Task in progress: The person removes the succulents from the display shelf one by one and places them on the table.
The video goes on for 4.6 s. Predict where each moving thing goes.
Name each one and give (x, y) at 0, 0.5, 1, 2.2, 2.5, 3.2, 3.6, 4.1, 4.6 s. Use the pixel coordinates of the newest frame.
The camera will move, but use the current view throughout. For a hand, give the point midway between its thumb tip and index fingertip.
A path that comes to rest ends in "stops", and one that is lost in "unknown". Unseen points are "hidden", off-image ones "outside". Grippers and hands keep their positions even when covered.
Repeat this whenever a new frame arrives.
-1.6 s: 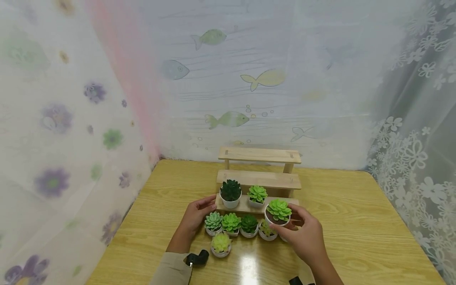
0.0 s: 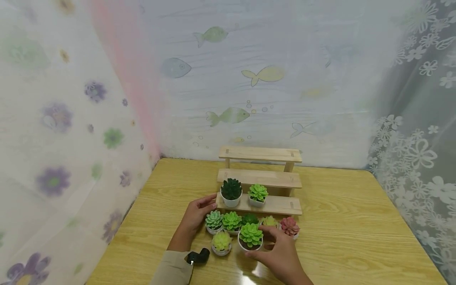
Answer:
right hand: (249, 239) (245, 243) (244, 245) (245, 245) (247, 243) (255, 229) (260, 212) (263, 196) (259, 195)

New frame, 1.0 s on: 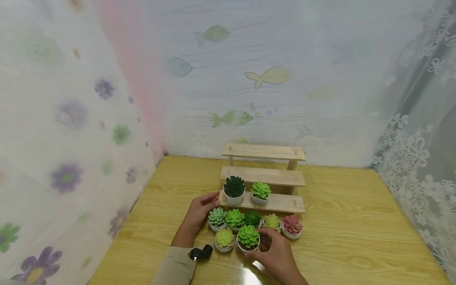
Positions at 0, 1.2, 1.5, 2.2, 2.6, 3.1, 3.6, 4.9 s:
right hand: (247, 242) (247, 242) (249, 240) (258, 226) (263, 209) (266, 193) (262, 193) (260, 193)

